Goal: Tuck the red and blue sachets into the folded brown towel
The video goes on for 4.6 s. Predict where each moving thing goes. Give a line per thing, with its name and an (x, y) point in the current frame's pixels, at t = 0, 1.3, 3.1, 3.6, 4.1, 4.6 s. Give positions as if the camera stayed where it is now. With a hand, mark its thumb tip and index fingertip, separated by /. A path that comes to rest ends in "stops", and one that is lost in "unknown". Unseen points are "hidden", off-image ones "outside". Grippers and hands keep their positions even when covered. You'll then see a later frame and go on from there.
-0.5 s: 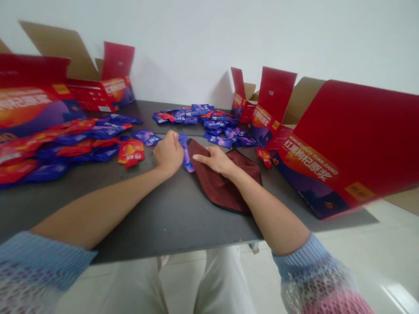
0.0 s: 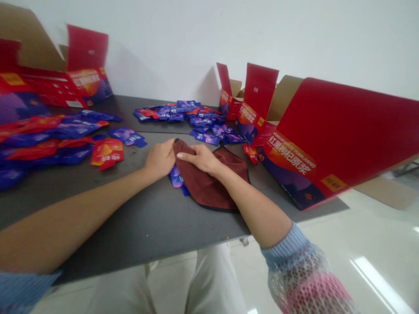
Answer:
brown towel: (211, 179) (213, 175) (214, 171) (210, 171) (215, 170) (214, 169)
blue sachet: (177, 176) (164, 139) hidden (170, 147) (179, 148) hidden
left hand: (179, 145)/(180, 151) (160, 131)/(148, 118) unknown
right hand: (176, 155)/(186, 161) (180, 149)/(188, 155) (186, 138)/(191, 145) (179, 144)/(183, 148) (186, 137)/(191, 142) (181, 146)/(185, 149)

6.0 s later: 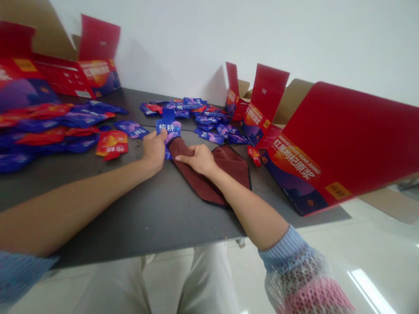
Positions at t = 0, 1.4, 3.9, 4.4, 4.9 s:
brown towel: (209, 174) (209, 176) (203, 179) (206, 181) (213, 184)
left hand: (167, 131)/(163, 140) (175, 131)/(176, 136) (175, 131)/(167, 140) (176, 132)/(164, 140) unknown
right hand: (175, 156)/(184, 160) (175, 161)/(187, 162) (174, 154)/(182, 155) (178, 154)/(186, 149) (188, 148)/(196, 153)

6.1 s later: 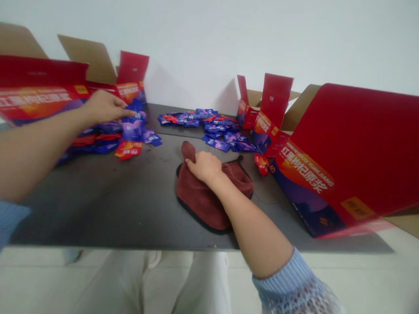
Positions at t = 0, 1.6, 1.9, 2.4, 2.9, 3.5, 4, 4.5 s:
brown towel: (211, 192) (211, 178) (214, 177) (210, 181) (204, 189) (205, 190) (214, 186) (207, 183)
blue sachet: (217, 144) (174, 160) (184, 156) (185, 155) (175, 155) (175, 149) (183, 169) hidden
left hand: (135, 114)/(123, 116) (178, 151)/(179, 157) (186, 157)/(176, 153) (184, 149)/(186, 149) (169, 135)/(174, 141) (172, 137)/(183, 140) (181, 139)/(191, 147) unknown
right hand: (187, 160)/(194, 162) (199, 137)/(204, 140) (216, 134)/(225, 131) (196, 145)/(200, 140) (181, 162)/(168, 163) (177, 164)/(166, 167) (194, 154)/(182, 145) (186, 163)/(174, 172)

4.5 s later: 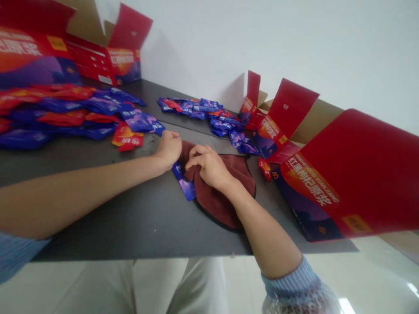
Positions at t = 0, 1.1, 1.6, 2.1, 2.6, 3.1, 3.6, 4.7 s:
brown towel: (219, 187) (230, 183) (219, 197) (223, 200) (228, 191) (223, 187) (217, 178) (220, 177)
blue sachet: hidden hidden (172, 172) (185, 165) (203, 151) (206, 162) hidden hidden
right hand: (198, 163)/(184, 171) (212, 166)/(198, 166) (182, 161)/(178, 166) (193, 156)/(193, 168) (213, 144)/(212, 156) (234, 140)/(225, 145) (188, 148)/(212, 132) (177, 162)/(198, 134)

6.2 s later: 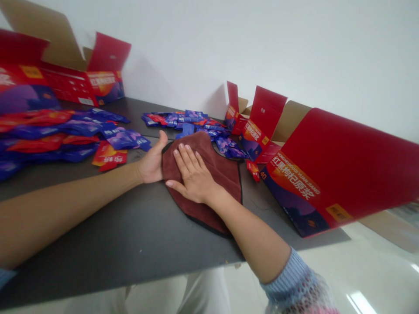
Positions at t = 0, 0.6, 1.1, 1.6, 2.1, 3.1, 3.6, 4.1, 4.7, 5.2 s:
brown towel: hidden (204, 182) (202, 182) (199, 183) (205, 181) (203, 177) (208, 181) (217, 181) (205, 183) (212, 183)
blue sachet: (186, 131) hidden hidden hidden (169, 166) (164, 164) (176, 151) (179, 150) (184, 150) (186, 152)
left hand: (165, 132)/(197, 152) (170, 135)/(196, 152) (172, 137)/(194, 147) (157, 128)/(186, 151) (158, 132)/(198, 160) (165, 134)/(188, 158) (175, 163)/(183, 149) (181, 168)/(180, 161) (185, 176)/(185, 167) (180, 175)/(182, 172)

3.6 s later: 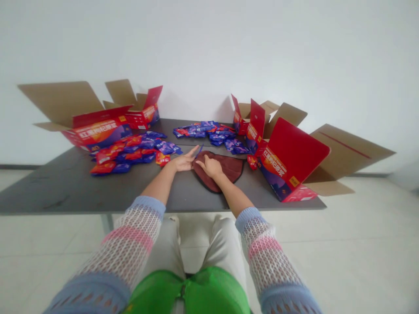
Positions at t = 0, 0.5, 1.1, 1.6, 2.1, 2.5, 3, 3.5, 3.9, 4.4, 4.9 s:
brown towel: (218, 170) (223, 169) (216, 172) (220, 171) (218, 174) (219, 174) (218, 174) (220, 175) (217, 169) (215, 161) (212, 162)
blue sachet: (196, 153) (198, 152) (201, 151) (203, 153) (203, 154) (210, 155) (210, 156) (210, 155) (203, 152) (201, 145) (198, 147)
left hand: (196, 160)/(201, 151) (200, 163)/(199, 159) (203, 167)/(203, 163) (200, 167)/(201, 165) (201, 167)/(203, 167) (202, 171)/(205, 170) (203, 172)/(206, 171) (202, 172)/(206, 169) (198, 170)/(202, 169) (197, 160)/(199, 159) (195, 161)/(195, 161)
right hand: (197, 161)/(204, 158) (215, 152)/(213, 151) (202, 159)/(205, 157) (204, 159)/(208, 159) (204, 158)/(210, 157) (212, 158)/(214, 156) (212, 160)/(215, 157) (214, 156)/(212, 161) (210, 152)/(206, 157) (205, 147)/(204, 145) (199, 157)/(201, 149)

